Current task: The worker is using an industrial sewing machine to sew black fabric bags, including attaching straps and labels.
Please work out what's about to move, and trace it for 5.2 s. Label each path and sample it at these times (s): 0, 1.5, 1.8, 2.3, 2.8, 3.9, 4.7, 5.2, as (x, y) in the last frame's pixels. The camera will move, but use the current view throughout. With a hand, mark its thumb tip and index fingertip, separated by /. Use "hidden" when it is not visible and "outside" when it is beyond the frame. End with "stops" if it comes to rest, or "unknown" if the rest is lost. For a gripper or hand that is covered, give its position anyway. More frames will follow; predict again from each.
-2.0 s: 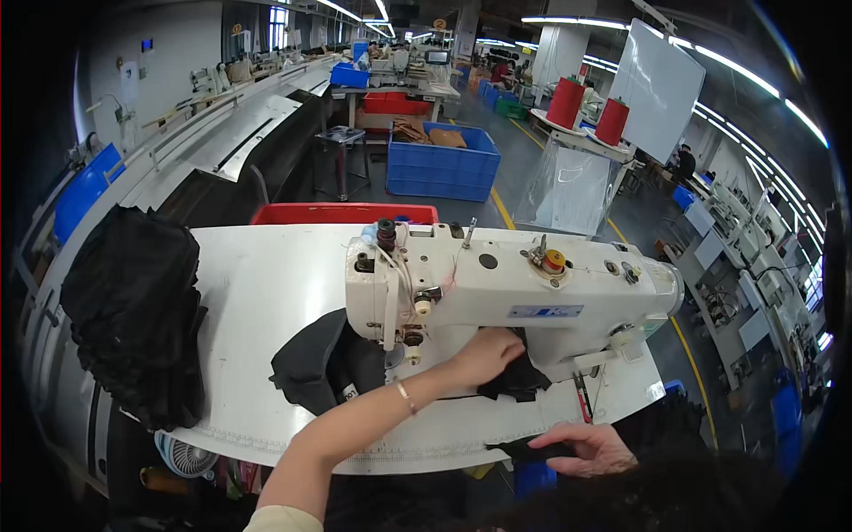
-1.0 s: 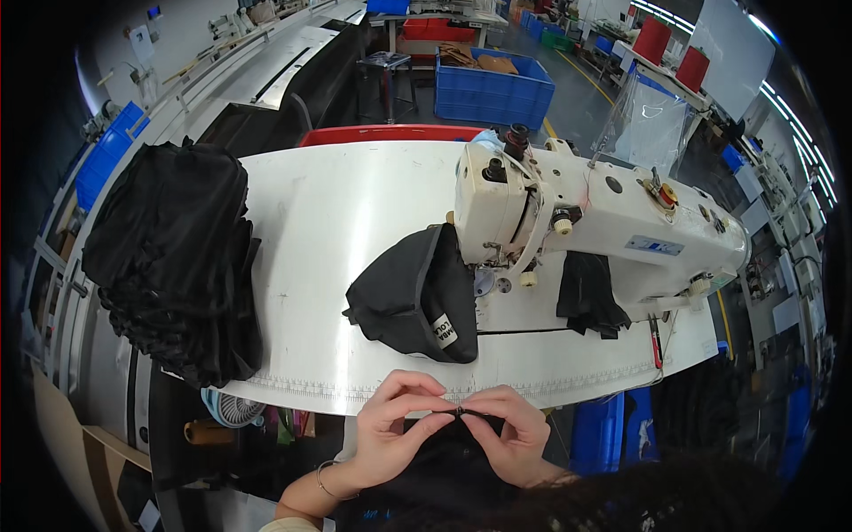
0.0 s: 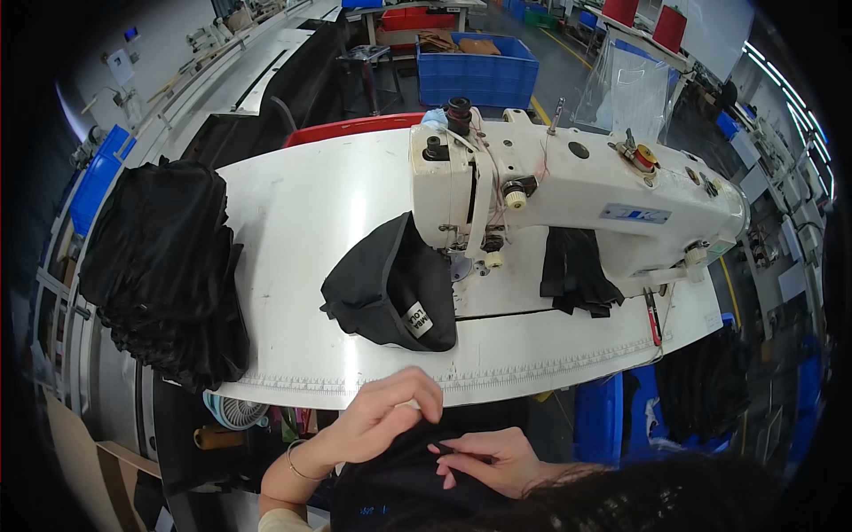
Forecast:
black fabric bag with white label: (393, 287) (341, 248) (337, 254) (334, 258) (332, 261) (338, 263) (347, 251) (355, 237)
long narrow black strap: (438, 439) (449, 352) (448, 359) (447, 363) (447, 368) (448, 372) (447, 364) (442, 360)
left hand: (435, 429)/(442, 418) (420, 312)/(421, 294) (413, 327)/(427, 309) (420, 333)/(430, 309) (417, 334)/(424, 313) (412, 328)/(424, 309) (409, 327)/(420, 303) (410, 316)/(418, 295)
right hand: (445, 465)/(439, 457) (460, 352)/(458, 345) (452, 363)/(444, 349) (452, 369)/(439, 351) (450, 370)/(440, 354) (453, 349)/(437, 327) (477, 334)/(473, 322) (453, 345)/(439, 327)

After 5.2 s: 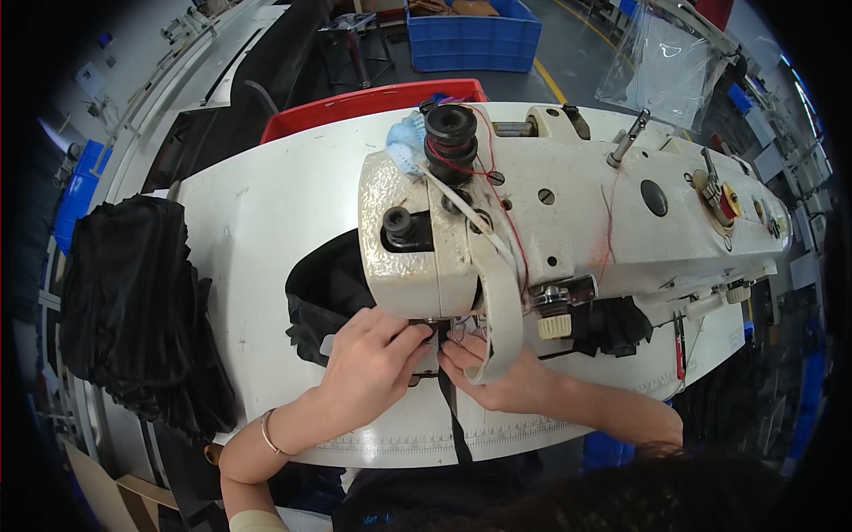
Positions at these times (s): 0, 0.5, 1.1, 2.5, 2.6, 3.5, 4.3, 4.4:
black fabric bag with white label: (333, 293) (314, 347) (319, 354) (381, 356) (379, 357) (393, 376) stops
long narrow black strap: (451, 406) (451, 406) (451, 406) (457, 398) (455, 394) (457, 422) stops
left hand: (413, 359)/(420, 338) (408, 384)/(426, 360) (424, 387)/(438, 366) (364, 437)/(386, 414) (326, 368)/(333, 353) (423, 464)/(442, 446) (433, 464)/(447, 443) (433, 464)/(446, 443)
right hand: (464, 380)/(448, 362) (473, 402)/(460, 379) (475, 399)/(467, 387) (478, 476)/(463, 454) (475, 473)/(462, 455) (477, 482)/(465, 461) stops

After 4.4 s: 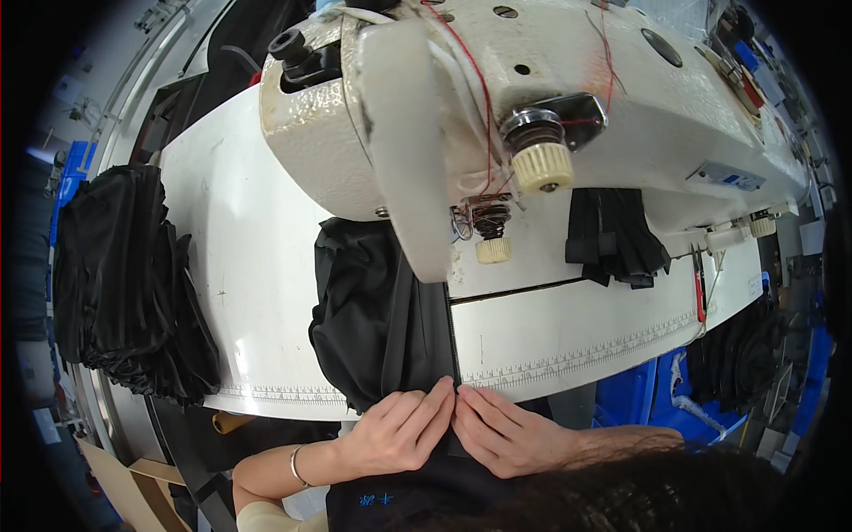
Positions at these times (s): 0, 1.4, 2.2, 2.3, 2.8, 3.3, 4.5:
black fabric bag with white label: (378, 317) hidden (308, 201) (311, 200) (311, 170) (253, 295) (268, 308)
long narrow black strap: (454, 362) hidden (445, 290) (438, 288) (498, 340) (416, 408) (383, 388)
left hand: (428, 415)/(441, 391) (397, 311)/(421, 283) (396, 307)/(420, 276) (397, 302)/(422, 271) (392, 266)/(397, 241) (332, 305)/(342, 285) (378, 296)/(382, 247)
right hand: (478, 437)/(467, 412) (482, 331)/(472, 313) (476, 285)/(472, 264) (469, 306)/(457, 285) (471, 286)/(453, 263) (409, 345)/(422, 344) (423, 359)/(404, 346)

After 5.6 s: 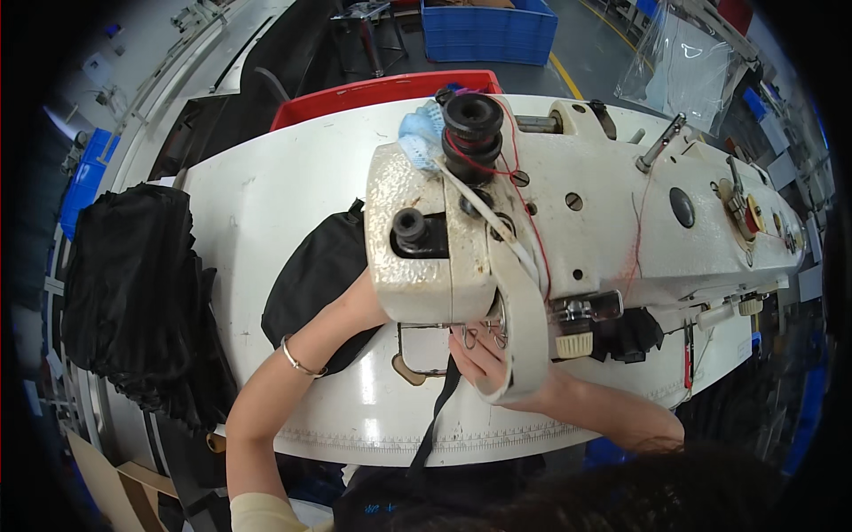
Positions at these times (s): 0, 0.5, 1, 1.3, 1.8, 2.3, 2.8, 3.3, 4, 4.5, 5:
black fabric bag with white label: (326, 279) (339, 294) (345, 303) (349, 313) (358, 331) (360, 339) (344, 347) (342, 327) (344, 331) (342, 316) (319, 316)
long narrow black strap: (446, 394) (455, 486) (455, 486) (455, 486) (455, 486) (455, 486) (455, 486) (455, 486) (455, 486) (458, 392) (461, 400)
left hand: (429, 282)/(445, 254) (304, 360)/(310, 343) (316, 382)/(330, 350) (325, 400)/(343, 364) (316, 407)/(340, 369) (312, 405)/(327, 362) (287, 368)/(309, 323) (362, 378)/(357, 350) (389, 365)/(395, 346) (422, 340)/(429, 313) (415, 352)/(432, 330)
right hand: (483, 367)/(460, 348) (464, 495)/(449, 478) (380, 338)/(375, 304) (371, 379)/(356, 340) (361, 406)/(350, 382) (389, 382)/(386, 356) (394, 355)/(381, 329) (386, 366)/(374, 346) (417, 394)/(408, 363) (463, 459)/(441, 420) (468, 383)/(466, 368)

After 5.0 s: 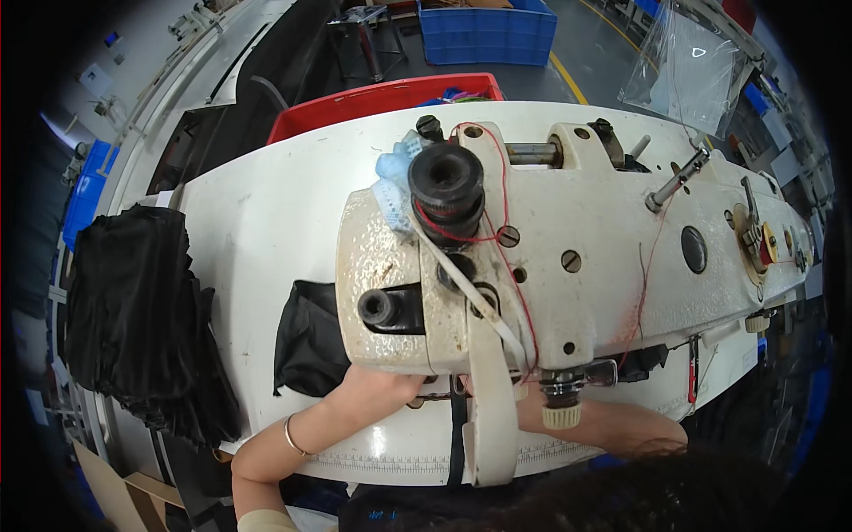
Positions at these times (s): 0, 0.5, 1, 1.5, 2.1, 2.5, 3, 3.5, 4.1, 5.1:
black fabric bag with white label: (317, 339) (304, 354) (300, 363) (300, 364) (299, 366) (306, 360) (326, 358) (319, 320) (325, 317) (332, 317)
left hand: (414, 373)/(431, 351) (401, 393)/(421, 362) (406, 388)/(418, 368) (409, 391)/(418, 366) (415, 389)/(424, 365) (420, 393)/(432, 365) (423, 391)/(438, 367) (419, 364)/(438, 342) (415, 368)/(431, 348) (423, 363)/(437, 346)
right hand: (468, 401)/(467, 386) (475, 403)/(477, 401) (473, 404)/(476, 403) (470, 407)/(476, 405) (473, 408)/(477, 406) (475, 402)/(474, 398) (486, 407)/(480, 395) (478, 374)/(455, 359) (487, 385)/(464, 361) (476, 376)/(467, 353)

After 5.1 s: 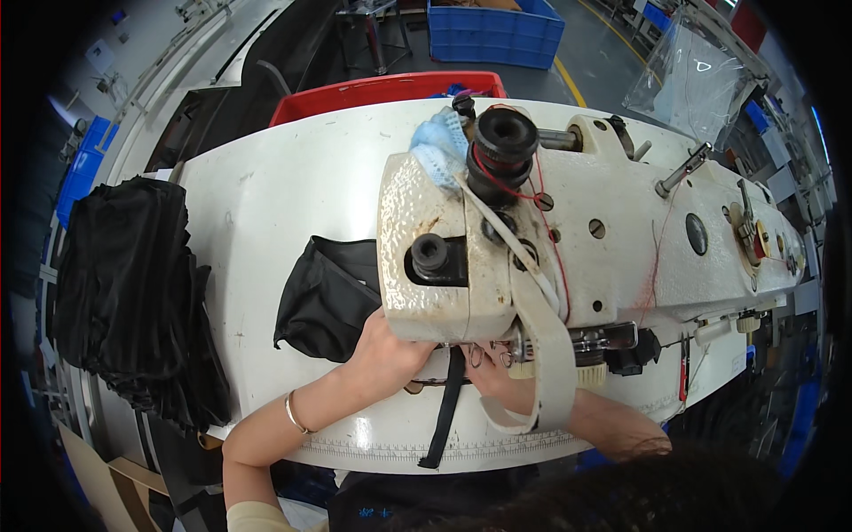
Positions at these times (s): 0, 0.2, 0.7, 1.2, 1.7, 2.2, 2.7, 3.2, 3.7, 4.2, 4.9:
black fabric bag with white label: (333, 298) (333, 297) (335, 315) (320, 337) (319, 350) (391, 367) (393, 377) (393, 380) (392, 380) (387, 379) (338, 276)
long narrow black strap: (449, 399) (445, 401) (437, 401) (442, 416) (443, 416) (457, 386) (456, 396) (458, 399) (459, 410) (459, 391) hidden
left hand: (423, 349)/(437, 332) (425, 352)/(439, 331) (427, 349)/(426, 340) (415, 377)/(436, 362) (425, 384)/(445, 365) (413, 451)/(420, 444) (417, 464)/(433, 460) (420, 470)/(436, 456) (436, 464)/(447, 446) (428, 456)/(453, 432) (413, 354)/(429, 336)
right hand: (473, 365)/(465, 341) (484, 355)/(477, 339) (471, 378)/(456, 359) (474, 397)/(472, 393) (473, 402)/(465, 394) (474, 441)/(459, 426) (475, 461)/(462, 448) (478, 465)/(468, 450) (480, 467)/(471, 452) (489, 462)/(474, 442) (476, 387)/(469, 377)

